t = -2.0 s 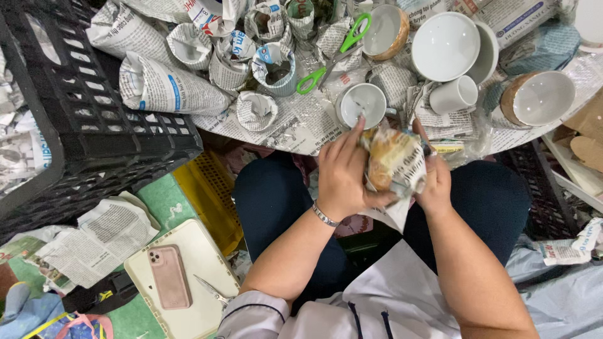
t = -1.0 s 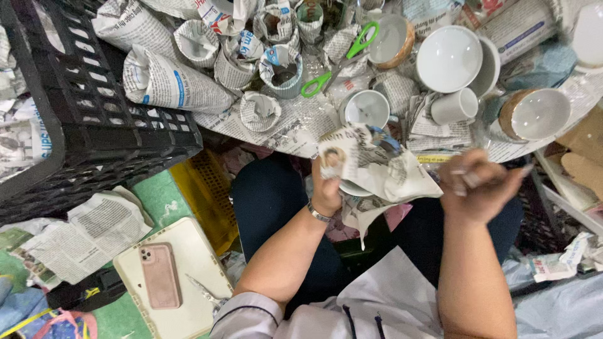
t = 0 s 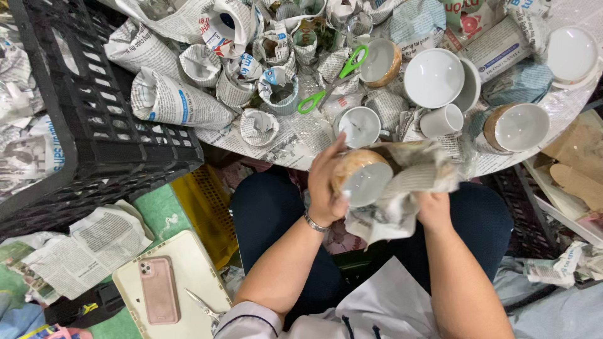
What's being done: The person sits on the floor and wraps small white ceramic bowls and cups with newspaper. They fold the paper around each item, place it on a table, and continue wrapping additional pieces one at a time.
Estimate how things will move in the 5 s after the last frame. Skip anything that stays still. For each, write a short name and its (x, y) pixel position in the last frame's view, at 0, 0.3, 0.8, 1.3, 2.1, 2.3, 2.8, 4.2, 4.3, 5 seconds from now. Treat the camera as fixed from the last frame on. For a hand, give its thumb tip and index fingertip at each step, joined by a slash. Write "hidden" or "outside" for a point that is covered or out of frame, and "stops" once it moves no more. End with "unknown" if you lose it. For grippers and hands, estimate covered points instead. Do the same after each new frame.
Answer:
small white bowl with brown outside: (363, 178) (319, 144) (301, 135) (312, 135) (305, 141) (301, 146) stops
newspaper sheet with red masthead: (410, 186) (436, 165) (447, 162) (447, 161) (448, 160) (475, 154) (519, 177) (464, 149) (466, 124) (461, 159)
left hand: (346, 185)/(357, 157) (310, 154)/(305, 140) (306, 142)/(285, 130) (308, 139)/(298, 137) (301, 146)/(293, 153) (318, 168)/(308, 150) (409, 230)/(428, 102) (323, 153)/(377, 98) (305, 153)/(363, 84) (347, 138)/(343, 108)
right hand: (415, 180)/(413, 171) (451, 168)/(436, 165) (452, 170)/(438, 165) (450, 169)/(437, 164) (473, 165)/(459, 154) (516, 162)/(538, 136) (497, 130)/(516, 85) (555, 169)/(566, 137) (556, 170)/(563, 139) (536, 176)/(541, 144)

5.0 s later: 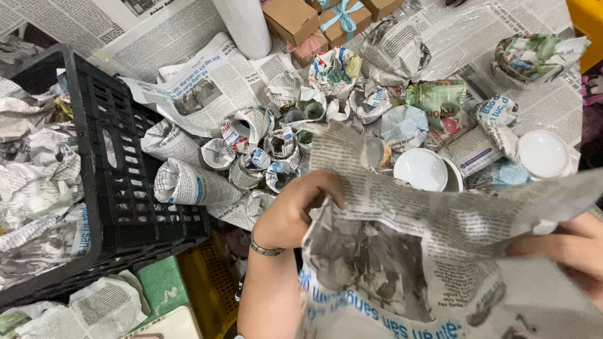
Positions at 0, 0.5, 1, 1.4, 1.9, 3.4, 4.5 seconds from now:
newspaper sheet with red masthead: (438, 250) (452, 165) (460, 213) (452, 174) (460, 138) outside (379, 321)
left hand: (340, 226)/(337, 201) (346, 206)/(349, 181) (352, 195)/(359, 184) (351, 175)/(351, 164) (355, 174)/(358, 163) (312, 335)/(318, 326) outside
right hand: (509, 267)/(507, 239) (536, 228)/(539, 215) (505, 223)/(506, 201) (499, 188)/(506, 167) (530, 172)/(534, 160) outside outside

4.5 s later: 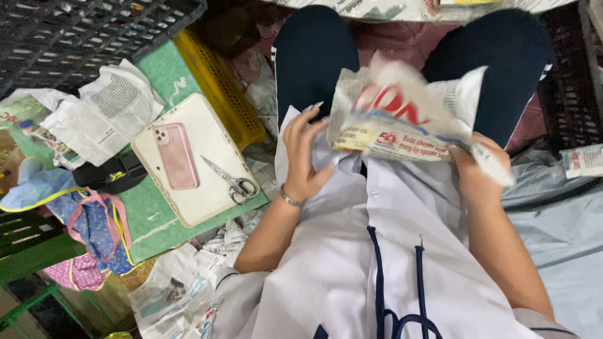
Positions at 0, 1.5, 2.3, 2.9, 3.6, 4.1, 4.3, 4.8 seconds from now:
newspaper sheet with red masthead: (410, 118) (421, 178) (420, 187) (413, 149) (416, 138) (416, 135) (413, 136) (439, 111)
left hand: (340, 165)/(324, 123) (344, 173)/(355, 175) (351, 173)/(366, 168) (357, 153)/(349, 156) (384, 166)/(408, 145) (396, 162)/(389, 118) (387, 184)/(402, 140) (385, 177)/(398, 153)
right hand: (451, 151)/(453, 146) (469, 204)/(471, 201) (457, 204)/(459, 185) (462, 166)/(472, 175) (455, 154)/(468, 141) (459, 145)/(472, 122) (455, 146)/(474, 124) (422, 185)/(421, 162)

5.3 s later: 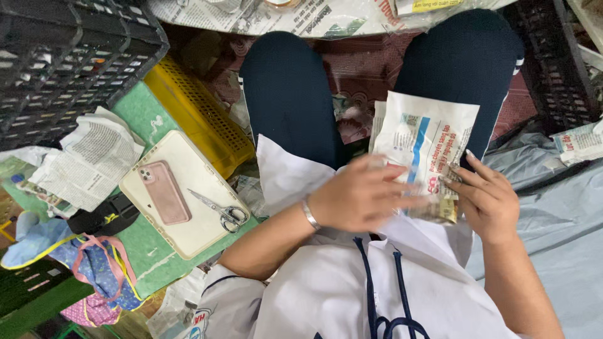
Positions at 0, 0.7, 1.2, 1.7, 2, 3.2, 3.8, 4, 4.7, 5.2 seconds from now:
newspaper sheet with red masthead: (424, 155) (427, 161) (429, 155) (420, 157) (422, 152) (430, 180) (430, 163) (426, 156) outside outside
left hand: (398, 215)/(426, 201) (379, 195)/(407, 174) (398, 207)/(409, 171) (392, 174)/(396, 168) (395, 162)/(391, 166) (417, 191)/(444, 195) (411, 164)/(403, 158) (407, 154)/(388, 137) (410, 9)/outside outside
right hand: (459, 193)/(452, 182) (455, 189)/(451, 174) (462, 168)/(473, 174) (462, 162)/(471, 167) (465, 147)/(474, 162) (458, 220)/(442, 209) (455, 166)/(468, 168) (446, 155)/(474, 153) outside outside

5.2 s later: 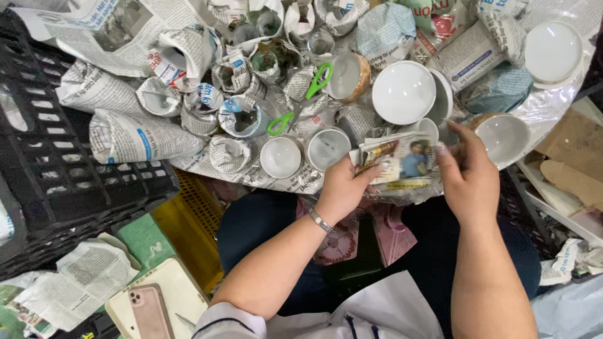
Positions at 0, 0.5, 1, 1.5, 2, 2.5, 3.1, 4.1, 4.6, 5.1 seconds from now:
newspaper sheet with red masthead: (396, 158) (415, 167) (417, 163) (409, 152) (416, 150) (394, 144) stops
small white cylindrical cup: (422, 130) (435, 135) (449, 142) (420, 140) (422, 143) (422, 134) (421, 134) hidden hidden hidden
left hand: (382, 167)/(378, 157) (385, 165)/(380, 156) (395, 160)/(382, 151) (395, 157)/(367, 131) (399, 158)/(368, 127) (408, 170)/(367, 135) (408, 192)/(410, 176) (391, 218)/(392, 176) (388, 215)/(378, 164) (388, 193)/(380, 149)
right hand: (439, 152)/(452, 131) (433, 163)/(431, 154) (453, 170)/(455, 160) (421, 158)/(426, 149) (415, 163)/(424, 147) (414, 162)/(431, 126) (410, 159)/(442, 124) (390, 138)/(399, 93) (394, 120)/(390, 86) (393, 117)/(394, 82)

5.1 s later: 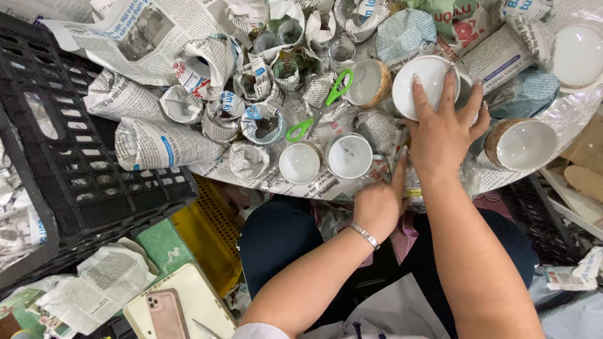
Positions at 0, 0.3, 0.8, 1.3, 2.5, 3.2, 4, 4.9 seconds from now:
newspaper-wrapped blue-rimmed dish: (535, 40) (535, 40) (535, 40) (535, 40) (600, 48) (393, 173) (391, 195) (397, 179)
left hand: (405, 199)/(399, 155) (410, 203)/(395, 156) (410, 204)/(392, 156) (413, 213)/(397, 161) (428, 225)/(422, 186) (357, 164)/(358, 142) (350, 159)/(357, 170) (379, 183)/(358, 140)
right hand: (413, 124)/(416, 88) (419, 120)/(420, 85) (424, 112)/(418, 84) (405, 122)/(424, 79) outside (397, 189)/(413, 136) (425, 170)/(411, 151) (443, 173)/(438, 161)

